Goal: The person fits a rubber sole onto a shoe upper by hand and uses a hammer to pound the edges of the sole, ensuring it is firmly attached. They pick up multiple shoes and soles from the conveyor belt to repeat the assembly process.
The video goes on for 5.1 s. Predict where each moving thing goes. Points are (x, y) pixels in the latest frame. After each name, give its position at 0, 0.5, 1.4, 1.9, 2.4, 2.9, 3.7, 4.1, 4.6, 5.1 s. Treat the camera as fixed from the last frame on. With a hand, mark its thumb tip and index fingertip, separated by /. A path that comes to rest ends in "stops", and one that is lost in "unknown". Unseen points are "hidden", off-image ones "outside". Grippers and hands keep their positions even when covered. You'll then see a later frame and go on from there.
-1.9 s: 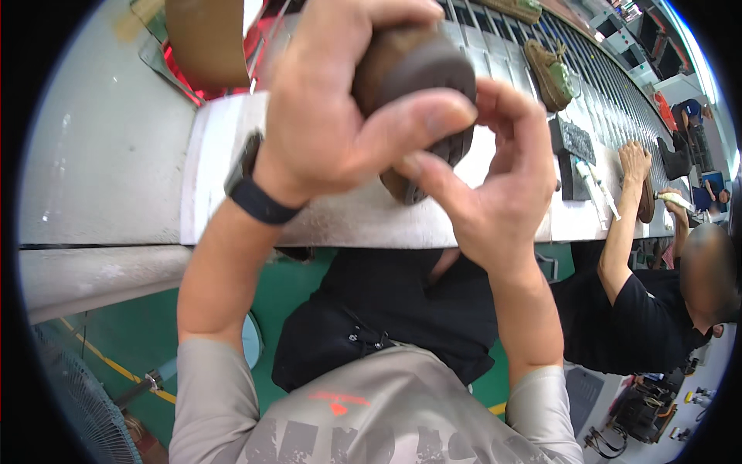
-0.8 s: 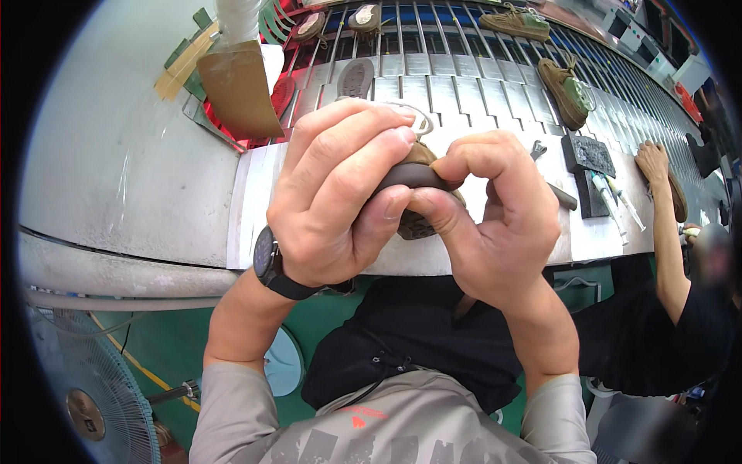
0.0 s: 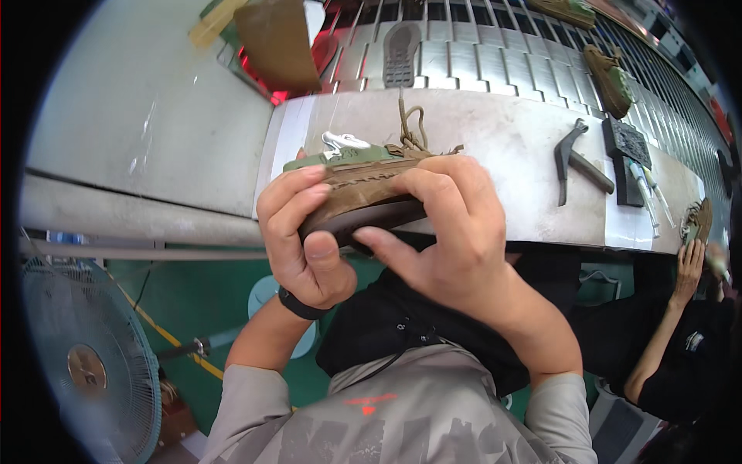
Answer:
brown and green shoe with sole attached: (371, 191) (431, 179) (439, 175) (450, 169) (451, 168) (465, 162) (469, 161) (467, 158) (461, 167) (466, 171)
left hand: (331, 243)/(322, 178) (406, 216)/(403, 178) (419, 198)/(418, 174) (434, 191)/(436, 166) (450, 187)/(428, 160) (471, 190)/(455, 138) (464, 192)/(455, 137) (469, 191)/(456, 136) (469, 188)/(455, 125) (477, 194)/(467, 119)
right hand: (383, 228)/(407, 189) (438, 207)/(438, 183) (454, 192)/(458, 169) (468, 182)/(475, 165) (477, 176)/(486, 154) (521, 107)/(513, 99) (494, 90)/(492, 110) (498, 98)/(495, 97) (491, 100)/(487, 96) (473, 101)/(479, 110)

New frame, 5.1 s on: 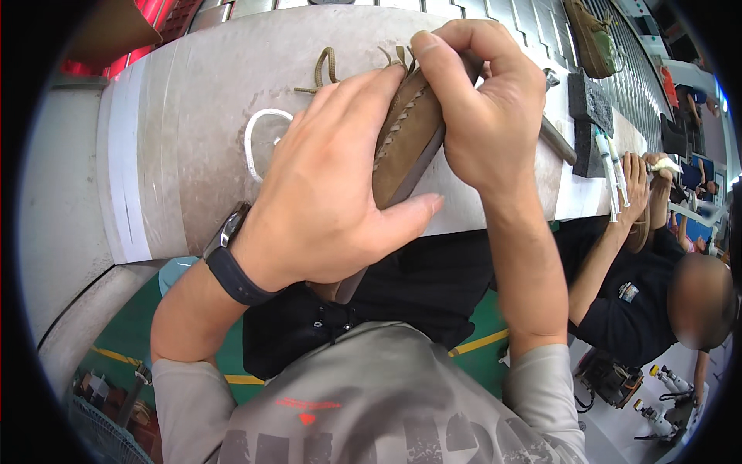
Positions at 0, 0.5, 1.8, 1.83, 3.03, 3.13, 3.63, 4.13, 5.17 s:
brown and green shoe with sole attached: (397, 157) (395, 160) (427, 167) (426, 167) (423, 177) (419, 181) (425, 186) (424, 176) (459, 159)
cobbler's hammer: (552, 130) (552, 130) (518, 316) (517, 316) (440, 391) (472, 368) (504, 355) (514, 343) (621, 175)
left hand: (412, 190)/(401, 64) (412, 172)/(384, 74) (437, 165)/(446, 97) (437, 164)/(445, 97) (452, 149)/(448, 91) (449, 152)/(443, 95) (450, 157)/(434, 75) (456, 162)/(433, 82) (465, 183)/(488, 51)
right hand: (422, 37)/(424, 48) (515, 78)/(523, 60) (464, 264)/(487, 224) (461, 268)/(481, 228) (415, 325)/(426, 312) (424, 323)/(438, 299) (444, 319)/(463, 283) (446, 313)/(454, 289) (575, 152)/(557, 126)

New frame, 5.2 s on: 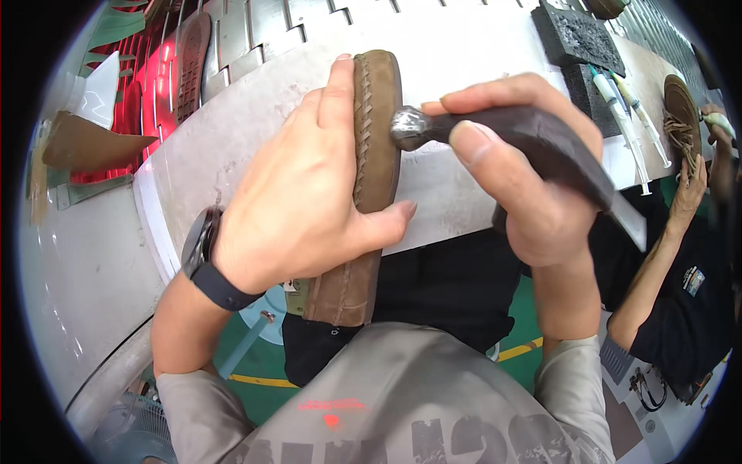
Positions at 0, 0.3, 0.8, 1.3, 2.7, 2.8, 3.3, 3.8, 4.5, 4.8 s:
brown and green shoe with sole attached: (362, 186) (361, 183) (359, 188) (329, 174) (312, 363) (318, 362) (338, 305) (333, 260) (328, 252) (326, 252)
cobbler's hammer: (533, 145) (561, 130) (485, 228) (519, 114) outside outside (481, 362) (462, 332) (478, 329) (486, 383)
left hand: (390, 203)/(353, 58) (381, 202)/(338, 58) (390, 197)/(337, 55) (369, 187)/(306, 30) (400, 362)/(402, 405) (402, 367)/(396, 406) (400, 319)/(416, 365) (381, 261)/(383, 279) (379, 266)/(382, 286) (379, 272)/(380, 291)
right hand: (472, 132)/(452, 103) (512, 116)/(485, 82) (433, 211)/(434, 154) (476, 86)/(440, 64) outside/(530, 437) outside/(518, 447) (482, 362)/(464, 328) (466, 327)/(444, 299) (455, 338)/(451, 311) (445, 360)/(440, 333)

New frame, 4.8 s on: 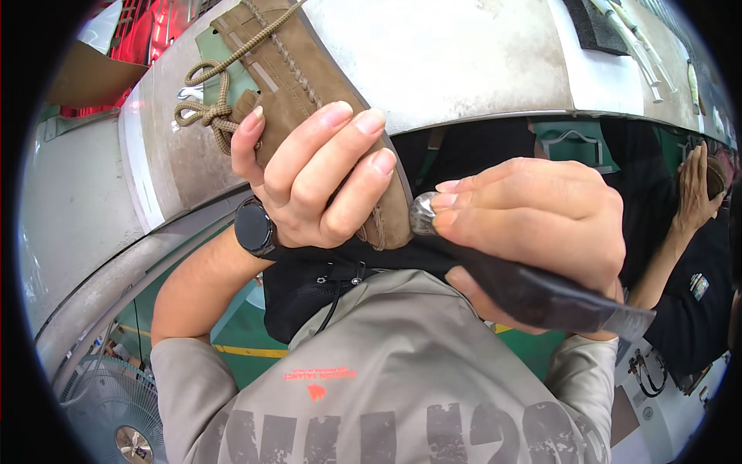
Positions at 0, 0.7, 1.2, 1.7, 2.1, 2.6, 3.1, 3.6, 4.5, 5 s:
brown and green shoe with sole attached: (311, 116) (296, 122) (293, 119) (293, 122) (299, 120) (323, 111) (331, 112) (318, 104) (349, 15) outside
cobbler's hammer: (527, 290) (517, 201) (508, 186) (467, 144) (413, 61) outside outside (427, 149) (458, 9) (458, 9)
left hand: (374, 157)/(376, 157) (355, 161)/(348, 163) (354, 167)/(346, 171) (360, 179)/(330, 196) (377, 169)/(334, 207) (408, 170)/(357, 201) (404, 164)/(352, 205) (390, 169)/(336, 188) (228, 61)/(229, 25) outside
right hand: (466, 260)/(460, 208) (489, 235)/(470, 148) (451, 198)/(452, 136) (430, 94)/(422, 77) outside/(355, 2) outside outside (524, 25)/(416, 53) outside outside

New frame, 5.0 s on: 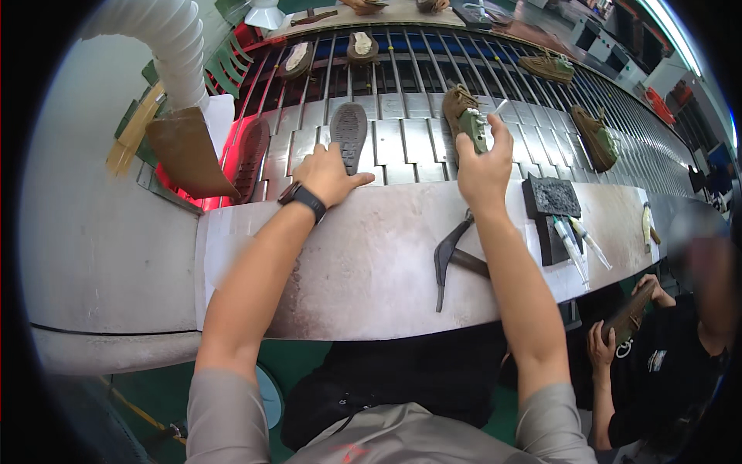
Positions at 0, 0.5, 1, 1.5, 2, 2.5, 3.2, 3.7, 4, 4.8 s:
brown and green shoe with sole attached: (467, 119) (486, 135) stops
dark rubber sole: (347, 137) (471, 152) (473, 124) (459, 153) (487, 284) (492, 291) (360, 423) (340, 433) (337, 429) (327, 428)
brown and green shoe upper: (362, 48) (362, 48) (359, 46) (358, 65) (326, 254) (351, 318) (340, 360) (346, 352) stops
left hand: (364, 174)/(332, 155) (416, 152)/(422, 160) (363, 50)/(365, 59) (317, 83)/(331, 84) (251, 250)/(253, 221) (320, 251)/(331, 189) (309, 359)/(395, 274) (374, 460)/(402, 316) (375, 455)/(398, 319) (366, 454)/(393, 325)
right hand: (466, 137)/(484, 123) (472, 144)/(454, 146) (457, 161)/(443, 158) (447, 152)/(431, 157) (474, 281)/(462, 271) (498, 276)/(489, 260) (391, 398)/(371, 369) (384, 400)/(370, 379) (380, 397)/(367, 377) (375, 396)/(362, 377)

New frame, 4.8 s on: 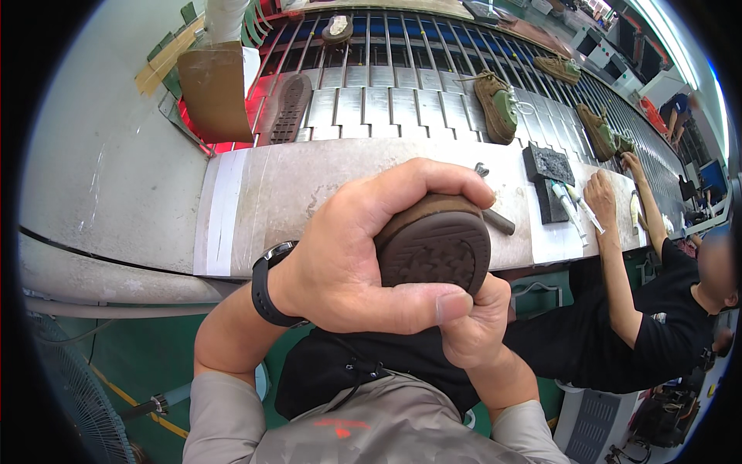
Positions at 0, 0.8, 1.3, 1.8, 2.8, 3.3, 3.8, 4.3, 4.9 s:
dark rubber sole: (434, 258) (431, 277) (419, 234) (452, 199) (441, 193) (364, 251) (316, 270) (298, 262) (346, 253)
brown and green shoe upper: (427, 209) (423, 229) (376, 213) (402, 196) (393, 199) (351, 196) (334, 230) (318, 225) (343, 219)
left hand: (451, 318)/(469, 186) (440, 252)/(468, 208) (433, 113)/(458, 144) (413, 71)/(461, 90) (427, 92)/(453, 84) (304, 209)/(368, 155) (271, 243)/(301, 201) (260, 228)/(272, 207) (288, 260)/(289, 224)
right hand: (430, 290)/(414, 274) (421, 293)/(409, 280) (431, 244)/(406, 226) (472, 181)/(441, 168) (455, 181)/(436, 167) (379, 271)/(389, 252) (336, 288)/(355, 274) (318, 277)/(342, 263) (342, 263)/(356, 247)

